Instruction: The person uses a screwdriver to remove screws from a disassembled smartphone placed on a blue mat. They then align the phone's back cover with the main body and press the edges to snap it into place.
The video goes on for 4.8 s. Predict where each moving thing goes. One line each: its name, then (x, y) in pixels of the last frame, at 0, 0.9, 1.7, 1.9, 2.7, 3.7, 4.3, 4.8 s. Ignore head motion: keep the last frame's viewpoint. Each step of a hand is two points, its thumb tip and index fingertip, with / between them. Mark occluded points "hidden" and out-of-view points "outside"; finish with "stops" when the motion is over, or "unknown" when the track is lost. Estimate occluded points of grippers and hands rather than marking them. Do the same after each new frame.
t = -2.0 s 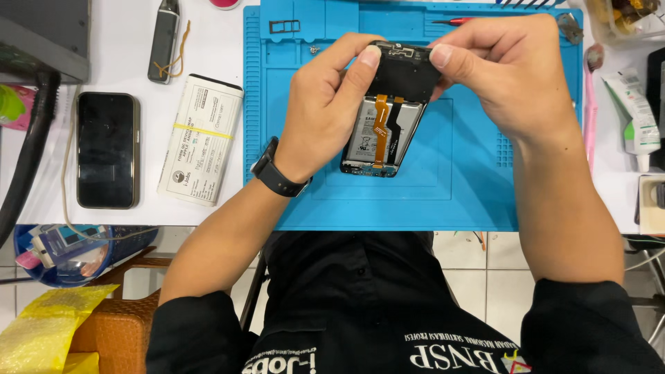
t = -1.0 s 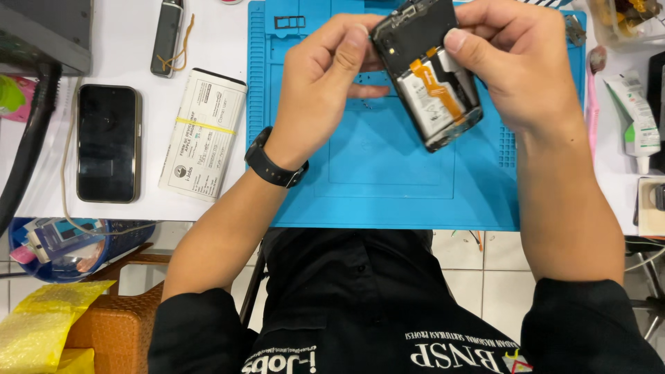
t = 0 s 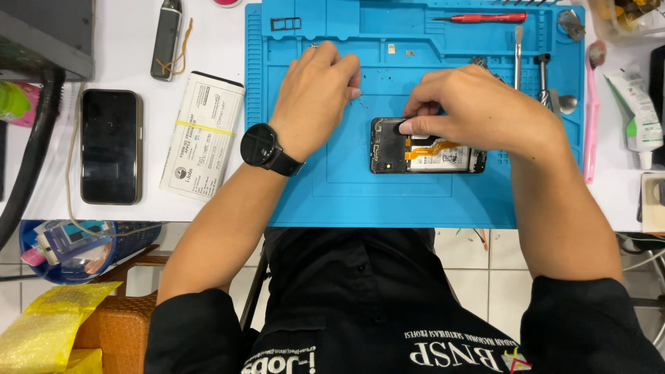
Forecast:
gray metal screwdriver with black cap: (543, 89) (545, 103) (533, 44) (468, 53) (480, 44) (472, 58) (493, 43) (522, 64)
left hand: (350, 89)/(349, 88) (365, 53)/(355, 74) (362, 43)/(364, 73) (360, 35)/(363, 75) (362, 37)/(365, 85) (375, 48)/(369, 98) (334, 22)/(358, 36) (382, 192)/(384, 163)
right hand: (404, 128)/(410, 124) (545, 65)/(562, 59) outside/(563, 23) (491, 24)/(499, 16) (448, 27)/outside (445, 49)/outside (461, 28)/outside (476, 42)/(556, 1)

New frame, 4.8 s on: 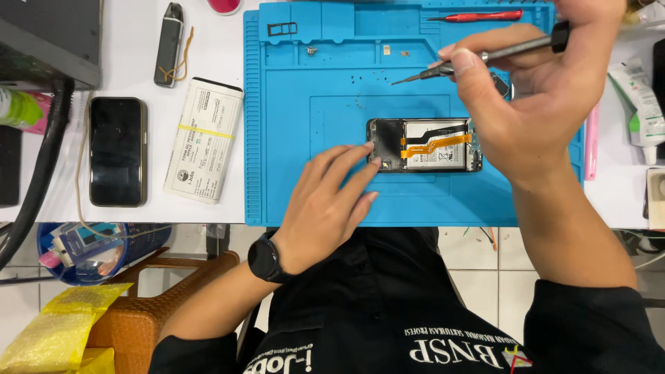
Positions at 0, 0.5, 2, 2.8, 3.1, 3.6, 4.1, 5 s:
gray metal screwdriver with black cap: (484, 58) (469, 78) (393, 113) (384, 119) (386, 115) (397, 105) (392, 112) (468, 60)
left hand: (376, 190)/(378, 162) (386, 194)/(378, 153) (385, 194)/(375, 153) (385, 195)/(376, 152) (384, 195)/(375, 153) (327, 118)/(334, 112) (338, 97)/(341, 113) (372, 72)/(372, 78)
right hand: (459, 39)/outside (449, 65)/(500, 18) (376, 119)/(367, 71) (386, 116)/(359, 73) (388, 108)/(364, 62) (370, 116)/(375, 69) (386, 110)/(366, 68) (447, 49)/(509, 11)

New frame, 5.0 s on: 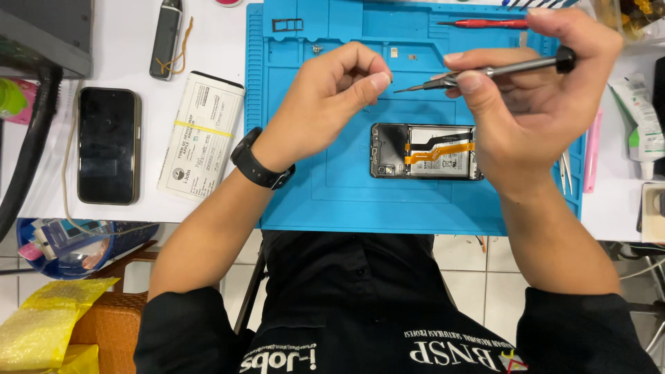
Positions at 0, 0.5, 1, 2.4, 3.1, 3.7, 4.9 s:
gray metal screwdriver with black cap: (488, 73) (487, 82) (484, 85) (399, 112) (403, 107) (405, 107) (468, 91)
left hand: (385, 78)/(384, 84) (385, 81)/(384, 108) (385, 81)/(385, 110) (356, 68)/(354, 72) (356, 97)/(358, 88) (340, 86)/(352, 100) (370, 74)/(374, 103)
right hand: (467, 59)/(536, 25) (479, 73)/(543, 56) (474, 77)/(537, 57) (404, 111)/(393, 65) (406, 103)/(407, 48) (392, 109)/(402, 55) (455, 79)/(518, 50)

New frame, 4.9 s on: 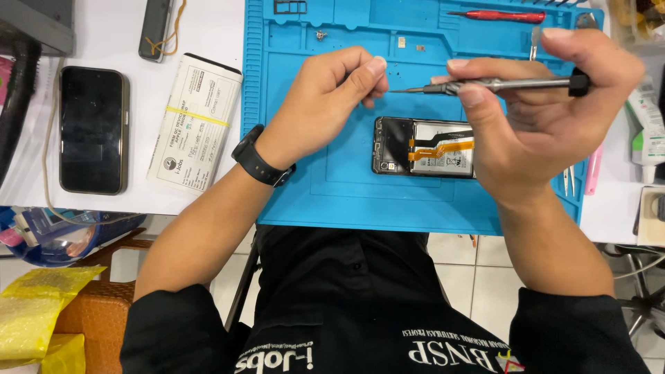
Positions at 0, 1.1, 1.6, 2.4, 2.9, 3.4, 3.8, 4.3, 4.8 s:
gray metal screwdriver with black cap: (490, 86) (482, 82) (480, 84) (422, 121) (399, 144) (416, 129) (418, 130) (425, 133) (411, 136)
left hand: (380, 63)/(382, 95) (382, 68)/(382, 103) (364, 58)/(378, 61) (369, 90)/(362, 98) (379, 75)/(364, 87) (382, 72)/(363, 91) (379, 73)/(366, 89) (373, 62)/(360, 86) (373, 54)/(342, 93)
right hand: (476, 73)/(551, 44) (469, 75)/(543, 36) (462, 70)/(542, 17) (399, 114)/(410, 75) (407, 147)/(386, 110) (398, 137)/(409, 86) (402, 135)/(406, 89) (404, 138)/(403, 101) (395, 147)/(396, 98)

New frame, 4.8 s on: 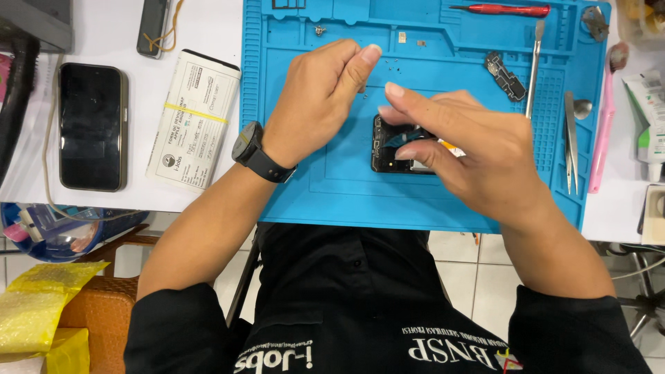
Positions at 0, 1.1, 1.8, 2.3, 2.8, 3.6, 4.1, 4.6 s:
gray metal screwdriver with black cap: (412, 135) (474, 105) (472, 106) (446, 106) (457, 106) (451, 109) (439, 112) (440, 115)
left hand: (374, 51)/(342, 90) (387, 65)/(370, 114) (385, 61)/(362, 113) (378, 58)/(363, 106) (374, 49)/(365, 97) (378, 50)/(361, 102) (378, 53)/(368, 101) (375, 50)/(361, 105)
right hand: (396, 145)/(397, 96) (485, 98)/(519, 77) (483, 105)/(520, 84) (464, 112)/(508, 77) (482, 118)/(550, 82) (473, 117)/(526, 81) (462, 123)/(501, 105) (469, 133)/(515, 108)

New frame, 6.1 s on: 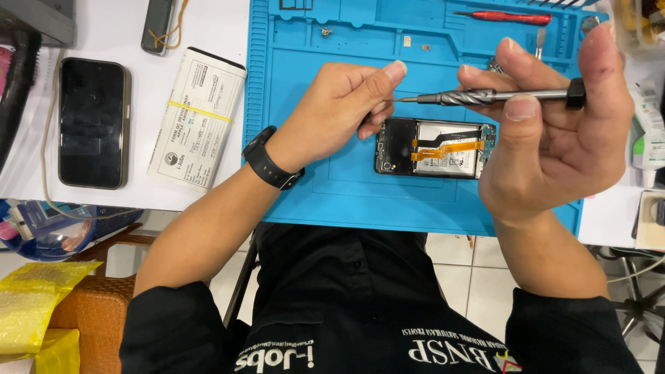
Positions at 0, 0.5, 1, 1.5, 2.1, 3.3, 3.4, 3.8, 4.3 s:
gray metal screwdriver with black cap: (490, 97) (490, 95) (484, 101) (460, 125) (412, 149) (406, 154) (405, 154) (398, 160) hidden
left hand: (400, 69)/(358, 115) (402, 74)/(368, 119) (400, 67)/(370, 117) (389, 61)/(398, 96) (374, 46)/(375, 93) (353, 75)/(363, 103) (352, 75)/(361, 104) (349, 76)/(358, 97) (383, 76)/(365, 89)
right hand: (531, 93)/(606, 50) (528, 93)/(601, 40) (493, 98)/(575, 65) (456, 114)/(517, 72) (398, 135)/(406, 117) (400, 150)/(399, 118) (406, 150)/(393, 123) (396, 156)/(389, 139) (379, 171)/(384, 136)

